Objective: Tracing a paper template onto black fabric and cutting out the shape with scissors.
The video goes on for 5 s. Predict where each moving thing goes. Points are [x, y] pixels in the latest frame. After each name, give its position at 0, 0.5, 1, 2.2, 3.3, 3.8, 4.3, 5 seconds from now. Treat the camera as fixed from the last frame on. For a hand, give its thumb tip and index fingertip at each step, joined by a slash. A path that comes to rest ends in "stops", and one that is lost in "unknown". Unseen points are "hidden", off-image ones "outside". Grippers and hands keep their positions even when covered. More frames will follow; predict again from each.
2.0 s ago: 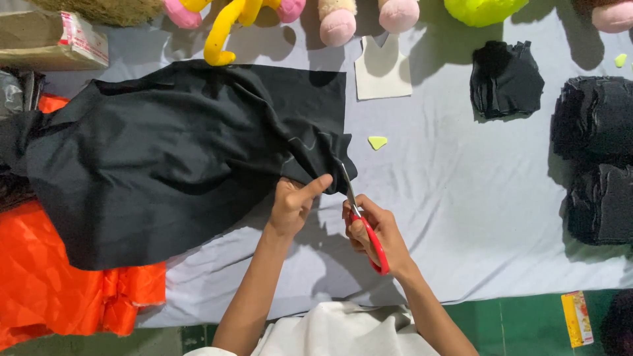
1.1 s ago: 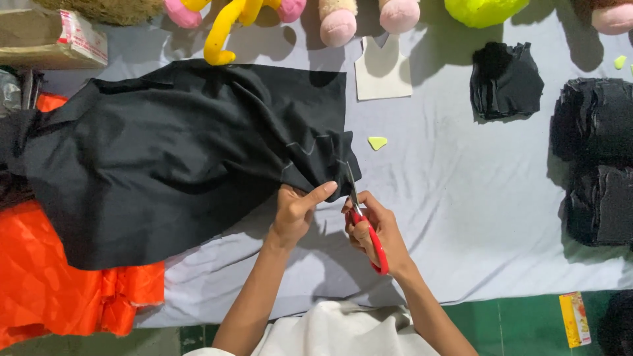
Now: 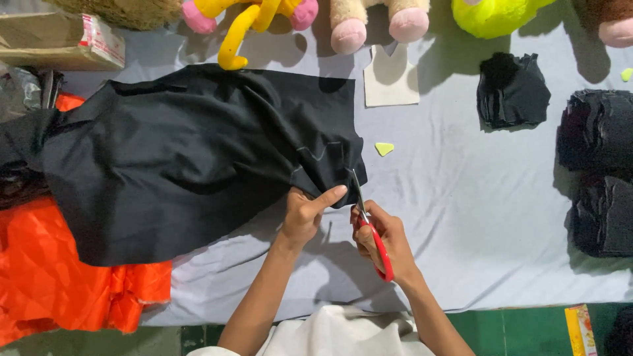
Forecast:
left hand: [349, 191]/[329, 212] [346, 196]/[341, 186] [346, 193]/[341, 179] [354, 196]/[347, 170] [347, 197]/[340, 173] [344, 197]/[339, 180] [347, 198]/[341, 178] [348, 196]/[342, 175]

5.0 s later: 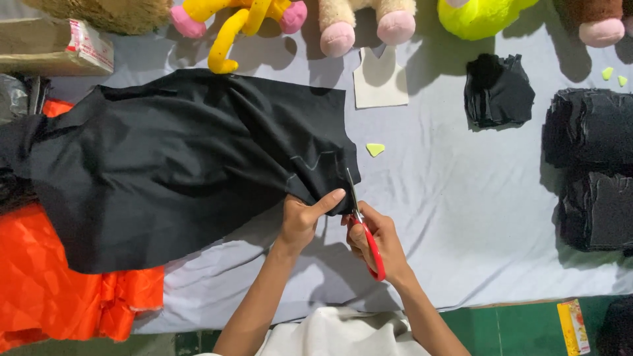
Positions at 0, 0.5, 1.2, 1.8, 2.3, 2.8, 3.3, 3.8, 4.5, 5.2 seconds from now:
left hand: [340, 197]/[333, 176] [343, 197]/[335, 175] [344, 197]/[338, 173] [344, 197]/[334, 170] [340, 197]/[335, 177] [335, 202]/[328, 193] [343, 198]/[328, 196] [347, 202]/[322, 201] [347, 200]/[327, 202] [353, 201]/[327, 205]

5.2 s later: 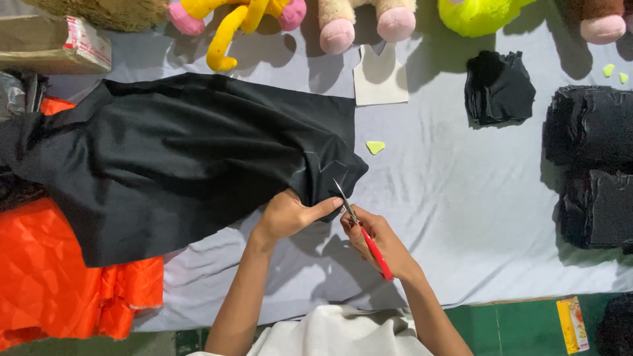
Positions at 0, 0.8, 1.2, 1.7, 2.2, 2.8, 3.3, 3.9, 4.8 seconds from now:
left hand: [354, 198]/[328, 202] [364, 196]/[334, 200] [365, 198]/[332, 203] [342, 185]/[339, 181] [347, 192]/[346, 186] [346, 199]/[343, 198] [350, 202]/[346, 187] [337, 189]/[335, 170] [342, 195]/[337, 170]
right hand: [349, 224]/[343, 234] [351, 221]/[344, 233] [351, 221]/[345, 235] [357, 222]/[345, 236] [363, 224]/[345, 235] [362, 216]/[344, 226] [366, 216]/[350, 230] [356, 220]/[344, 234] [359, 218]/[346, 234]

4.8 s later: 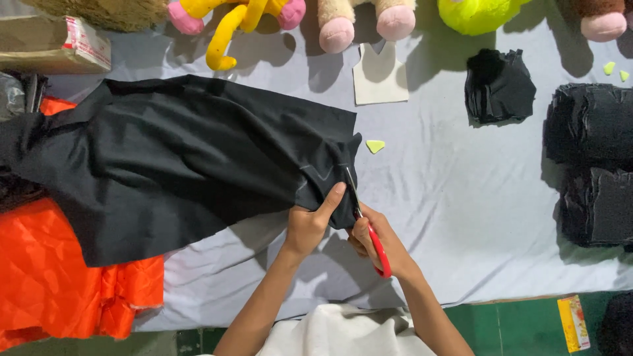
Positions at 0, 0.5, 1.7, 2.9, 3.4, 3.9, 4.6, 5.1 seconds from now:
left hand: [342, 194]/[336, 169] [348, 192]/[340, 174] [351, 197]/[346, 182] [356, 199]/[351, 188] [354, 201]/[353, 190] [354, 207]/[353, 198] stops

